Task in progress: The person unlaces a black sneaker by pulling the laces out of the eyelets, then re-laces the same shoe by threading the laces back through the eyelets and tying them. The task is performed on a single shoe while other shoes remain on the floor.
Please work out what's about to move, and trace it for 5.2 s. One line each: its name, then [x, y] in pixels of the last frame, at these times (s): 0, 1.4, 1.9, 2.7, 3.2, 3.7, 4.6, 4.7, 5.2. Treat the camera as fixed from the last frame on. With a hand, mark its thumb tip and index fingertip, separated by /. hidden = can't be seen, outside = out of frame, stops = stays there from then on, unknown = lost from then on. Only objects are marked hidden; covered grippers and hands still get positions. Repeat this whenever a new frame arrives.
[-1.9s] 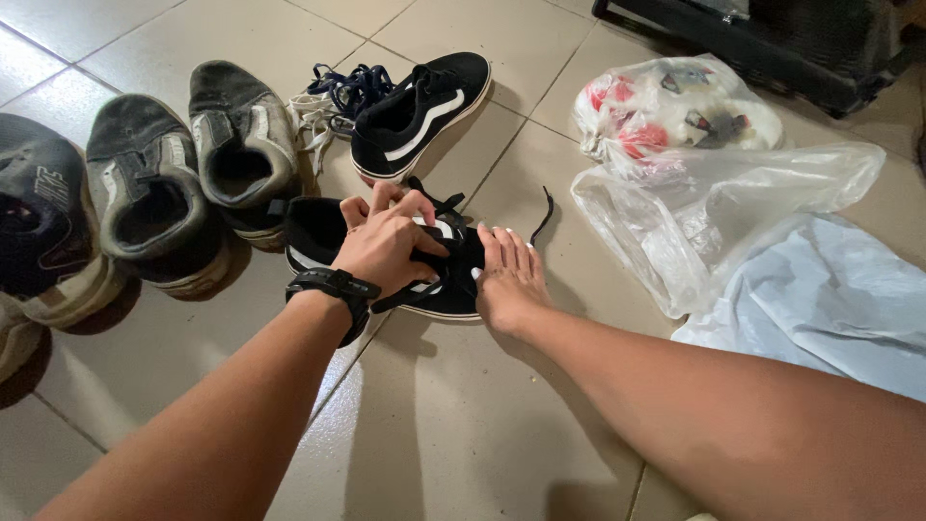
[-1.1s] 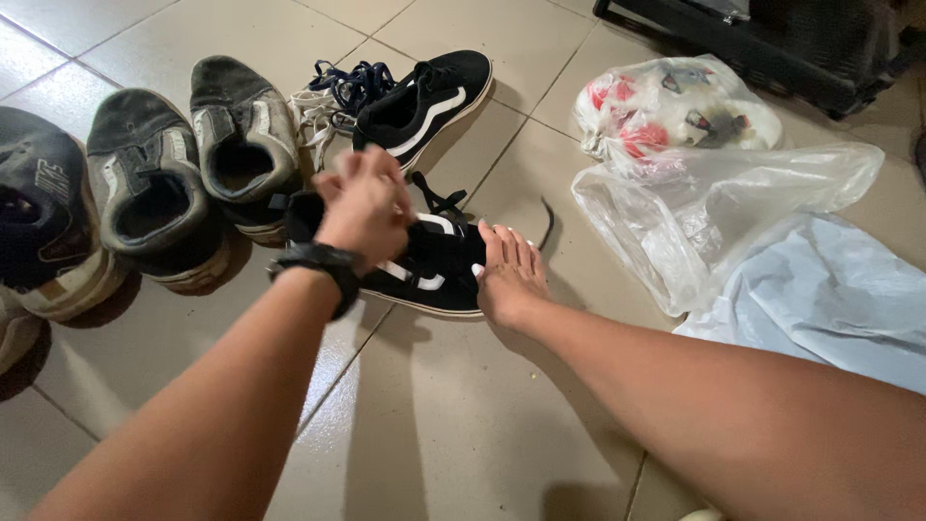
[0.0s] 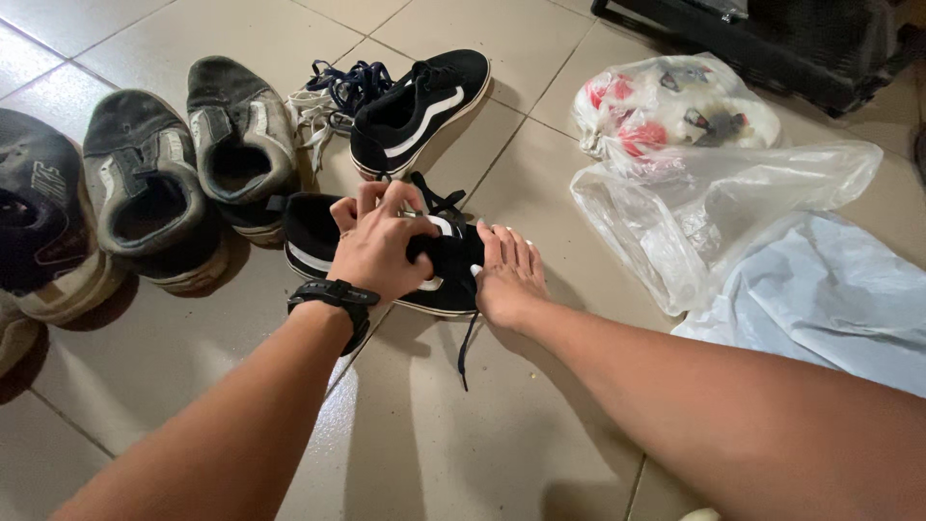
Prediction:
black shoelace: [443, 217] [436, 201] [460, 209] [371, 172] [444, 190] [441, 187] [431, 188] [430, 188] [442, 195]
left hand: [420, 269]/[432, 244] [401, 192]/[420, 160] [460, 225]/[465, 223] [248, 36]/[259, 44] [415, 170]/[427, 145] [448, 259]/[439, 237] [363, 135]/[365, 138] [350, 92]/[353, 100] [407, 159]/[384, 131]

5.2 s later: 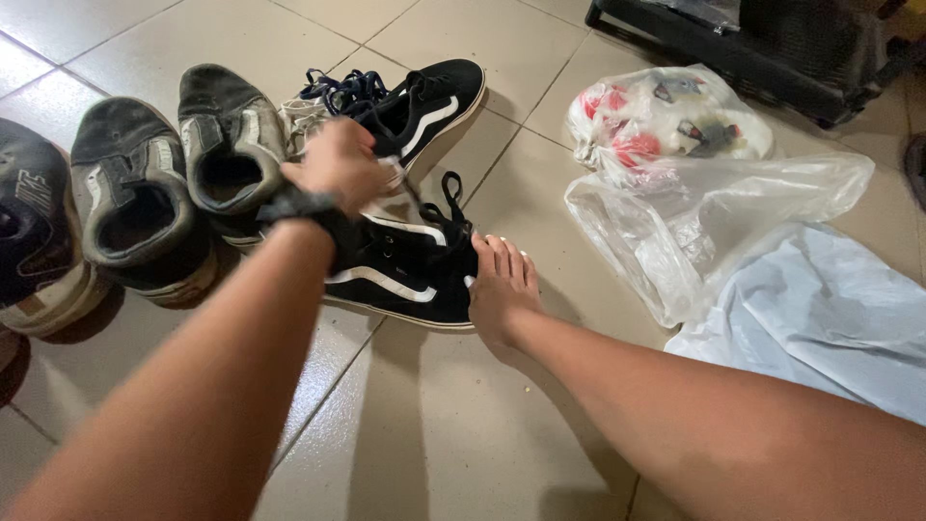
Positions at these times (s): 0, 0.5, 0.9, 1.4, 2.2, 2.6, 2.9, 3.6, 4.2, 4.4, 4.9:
black shoelace: [434, 207] [439, 212] [417, 192] [402, 206] [365, 200] [392, 200] [333, 158] [421, 251] [398, 213] [341, 155] [327, 146]
left hand: [399, 171]/[376, 142] [433, 246]/[435, 244] [373, 89]/[383, 97] [382, 171]/[346, 128] [433, 291]/[425, 280] [364, 167]/[370, 174] [219, 91]/[224, 87] [425, 288]/[415, 268] [394, 202]/[396, 207] [293, 98]/[317, 112] [318, 101]/[326, 111]

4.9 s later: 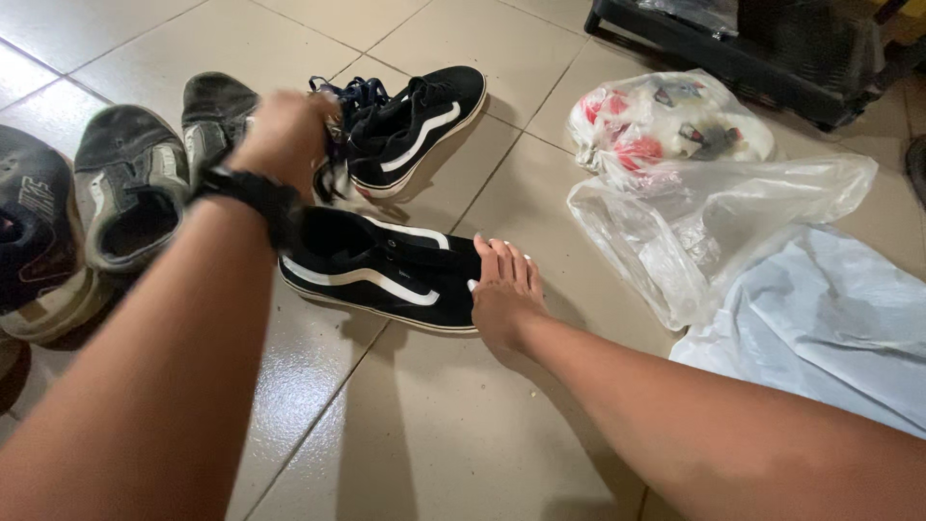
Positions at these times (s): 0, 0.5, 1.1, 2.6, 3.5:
black sneaker with white stripe: [396, 274] [403, 275] [446, 316] [519, 174] [523, 135]
black shoelace: [331, 152] [389, 203] [335, 166] [305, 118] [305, 118]
left hand: [323, 108]/[331, 118] [380, 123]/[343, 149] [352, 131]/[335, 150] [446, 241]/[369, 191] [456, 254]/[367, 191]
right hand: [476, 287]/[484, 239] [476, 288]/[484, 240] [503, 245]/[592, 223] [562, 183]/[567, 174] [397, 110]/[400, 131]

